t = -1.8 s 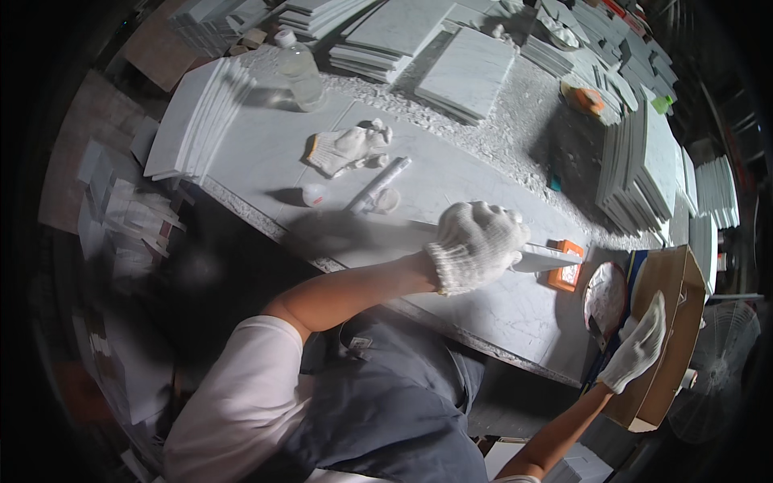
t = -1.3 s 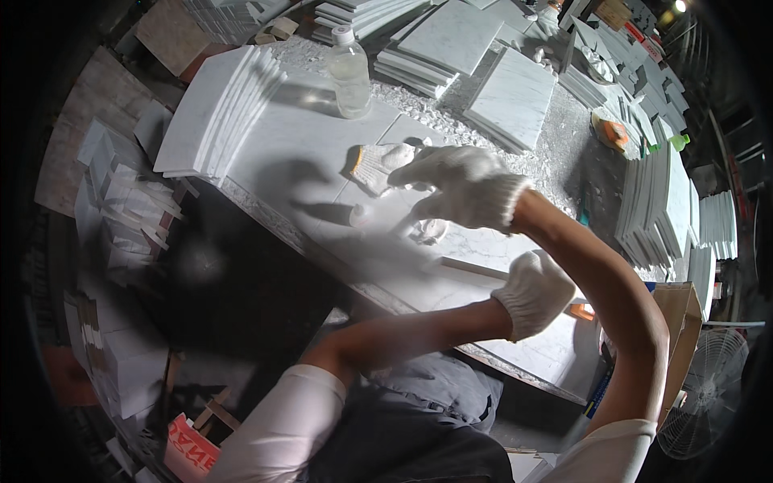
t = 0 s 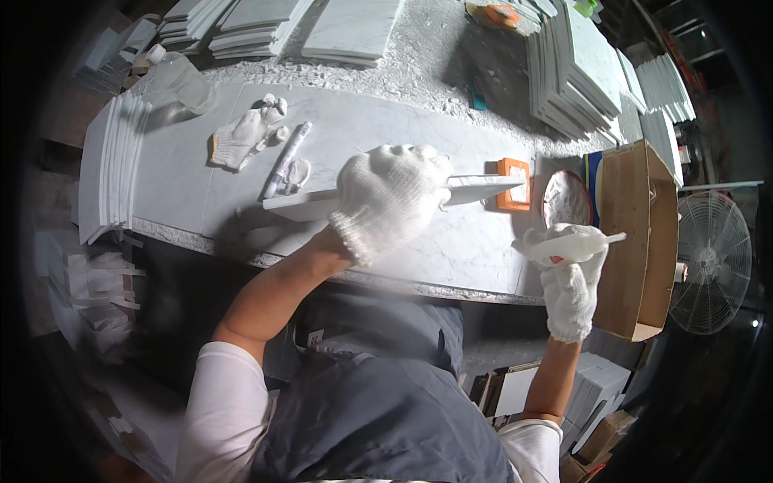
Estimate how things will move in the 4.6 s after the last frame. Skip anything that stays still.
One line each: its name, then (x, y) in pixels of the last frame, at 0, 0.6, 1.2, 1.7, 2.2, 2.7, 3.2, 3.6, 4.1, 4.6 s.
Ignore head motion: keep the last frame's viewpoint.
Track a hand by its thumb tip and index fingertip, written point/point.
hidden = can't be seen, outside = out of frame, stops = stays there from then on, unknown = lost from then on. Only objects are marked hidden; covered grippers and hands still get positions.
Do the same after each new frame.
small white glue bottle: (568, 248) (510, 228) (503, 216) (500, 215) (499, 214) (499, 214) (504, 214) stops
right hand: (564, 261)/(572, 223) (518, 246)/(517, 204) (509, 228)/(505, 192) (507, 222)/(502, 192) (511, 218)/(499, 189) (515, 220)/(501, 189) (514, 218)/(504, 189) (518, 217)/(508, 190) stops

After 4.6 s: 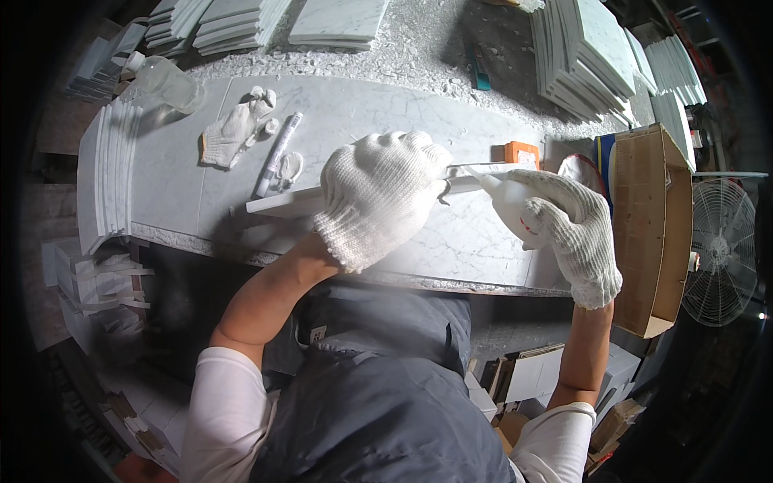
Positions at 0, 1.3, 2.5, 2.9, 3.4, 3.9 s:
white marble tile: (388, 188) (388, 187) (392, 186) (410, 178) stops
small white glue bottle: (515, 206) (520, 203) (534, 252) (487, 230) stops
long dark metal blade: (477, 164) (477, 162) (470, 155) (455, 150) (434, 136) (437, 139)
left hand: (428, 178)/(429, 162) (435, 179)/(431, 161) (431, 178)/(431, 153) (422, 173)/(428, 141) (408, 163)/(411, 127) (405, 165)/(413, 132)
right hand: (528, 208)/(515, 176) (531, 205)/(522, 174) (516, 262)/(512, 232) (471, 234)/(483, 218) (556, 270)/(590, 262) (585, 243)/(590, 232)

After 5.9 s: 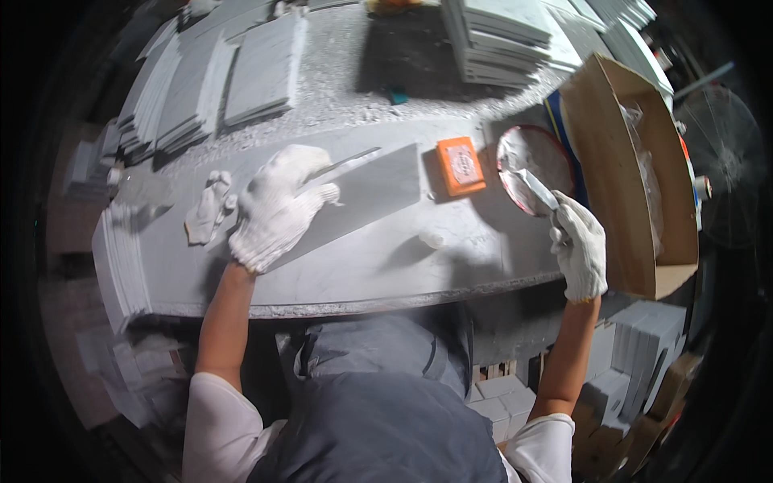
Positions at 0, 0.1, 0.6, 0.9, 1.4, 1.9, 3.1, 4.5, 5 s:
white marble tile: (333, 203) (328, 205) (317, 212) (315, 212) (316, 212) (314, 214) (312, 216) (316, 219) (320, 215)
metal spatula blade: (540, 191) (521, 177) (384, 149) (374, 149) (367, 149) (375, 157) (359, 177) (410, 169) (570, 194)
long dark metal blade: (347, 161) (348, 158) (341, 163) (345, 161) (351, 158) (357, 154) (360, 159) (365, 168) (364, 170)
left hand: (330, 197)/(323, 165) (333, 195)/(326, 165) (338, 189)/(331, 162) (337, 184)/(335, 160) (339, 184)/(333, 160) (339, 187)/(332, 159) (338, 196)/(331, 164) (339, 205)/(333, 174) (339, 204)/(332, 175)
right hand: (559, 206)/(552, 194) (547, 194)/(535, 180) (416, 142)/(408, 142) (408, 139)/(401, 137) (404, 142)/(395, 131) (411, 149)/(408, 151) (398, 168)/(394, 176) (451, 167)/(446, 158) (591, 208)/(591, 196)

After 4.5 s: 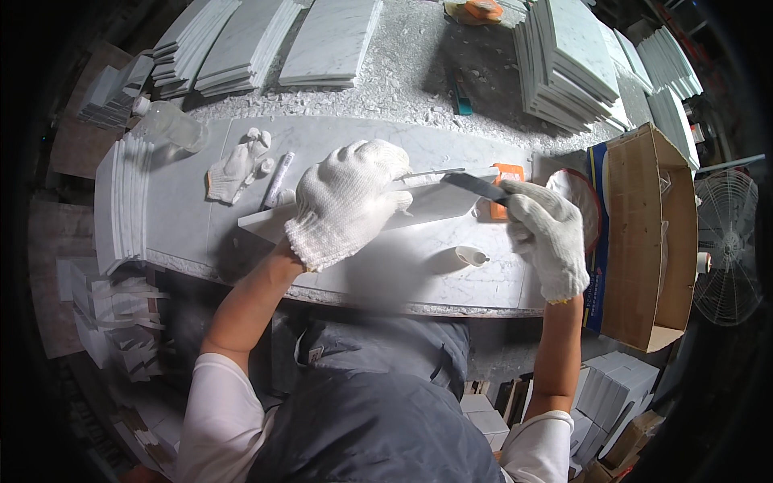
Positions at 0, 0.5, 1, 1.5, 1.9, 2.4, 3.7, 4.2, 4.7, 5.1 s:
white marble tile: (368, 209) (374, 206) (376, 206) (392, 203) (385, 196) (369, 192) (367, 197) stops
metal spatula blade: (476, 186) (597, 243) (597, 238) (574, 237) (570, 236) (488, 164) (437, 143) (426, 152) stops
long dark metal blade: (432, 173) (431, 173) (431, 176) (420, 163) (416, 152) (412, 140) (394, 144) (411, 142) stops
left hand: (396, 202)/(398, 168) (396, 200)/(397, 169) (396, 203)/(397, 174) (394, 193)/(395, 163) (392, 182)/(391, 154) (396, 171)/(392, 147) (392, 170)/(389, 142) (394, 170)/(392, 143) (390, 173)/(392, 143) (394, 176)/(392, 145)
right hand: (515, 195)/(506, 184) (611, 260)/(613, 249) (610, 259)/(611, 247) (585, 251)/(584, 240) (580, 249)/(577, 242) (519, 177)/(507, 163) (477, 148)/(466, 141) (460, 147)/(472, 169) (469, 147)/(459, 142) (465, 149)/(456, 142)

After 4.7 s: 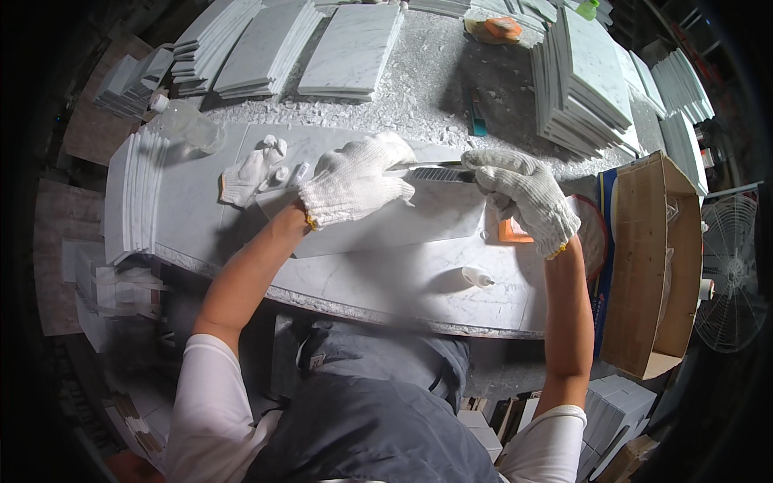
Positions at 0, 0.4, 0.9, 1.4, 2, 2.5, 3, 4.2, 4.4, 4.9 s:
metal spatula blade: (443, 174) (442, 174) (444, 185) (457, 192) (597, 266) (600, 256) (584, 269) (585, 279) stops
long dark metal blade: (429, 164) (429, 164) (433, 168) (436, 174) (439, 178) (441, 194) (435, 187) hidden hidden (542, 167)
left hand: (403, 191)/(406, 161) (406, 195)/(406, 164) (409, 197)/(409, 165) (408, 197)/(411, 168) (410, 206)/(411, 179) (411, 223)/(412, 191) (402, 216)/(402, 183) (371, 208)/(364, 196) (381, 195)/(367, 182) (394, 178)/(362, 176)
right hand: (481, 171)/(473, 165) (478, 173)/(469, 164) (489, 181)/(470, 164) (497, 187)/(489, 174) (611, 286)/(612, 272) (609, 279)/(615, 267) (586, 279)/(588, 273) (430, 123)/(440, 135) (476, 102)/(477, 108) (542, 176)/(533, 164)

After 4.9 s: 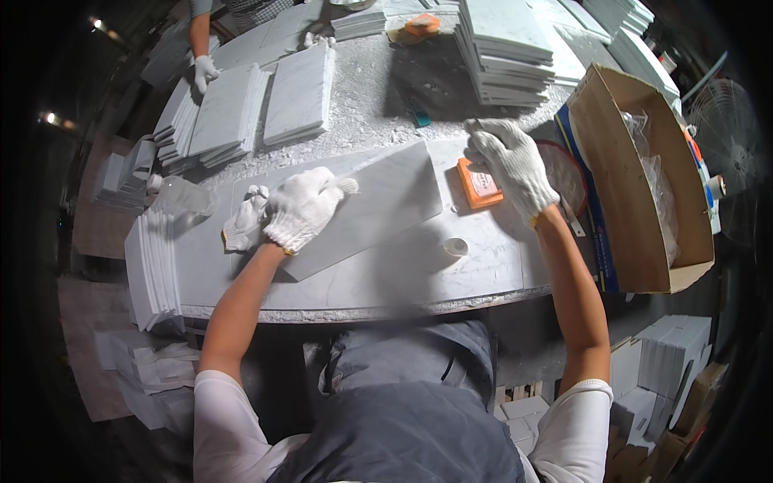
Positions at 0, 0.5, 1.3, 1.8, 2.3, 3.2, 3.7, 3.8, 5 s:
white marble tile: (354, 210) (319, 238) (363, 273) (374, 274) (383, 277) (486, 292) (493, 297) stops
small white glue bottle: (455, 248) (455, 248) (412, 185) (401, 184) stops
metal spatula blade: (571, 220) (571, 220) (571, 220) (571, 220) (571, 220) (571, 220) (571, 220) (571, 220) (536, 348)
long dark metal blade: (473, 126) (432, 131) (451, 166) stops
left hand: (352, 184)/(329, 193) (309, 197)/(287, 216) (381, 251)/(351, 242) (400, 259)/(368, 244) (406, 263)/(375, 249) (541, 282)/(545, 271) (507, 287)/(521, 254) (508, 287)/(522, 253) (511, 287)/(526, 258)
right hand: (478, 134)/(470, 128) (439, 134)/(447, 133) (407, 196)/(415, 190) (405, 194)/(414, 195) (464, 307)/(480, 277) (515, 346)/(509, 341) (597, 323)/(592, 314) (580, 282)/(594, 274) (523, 354)/(516, 355)

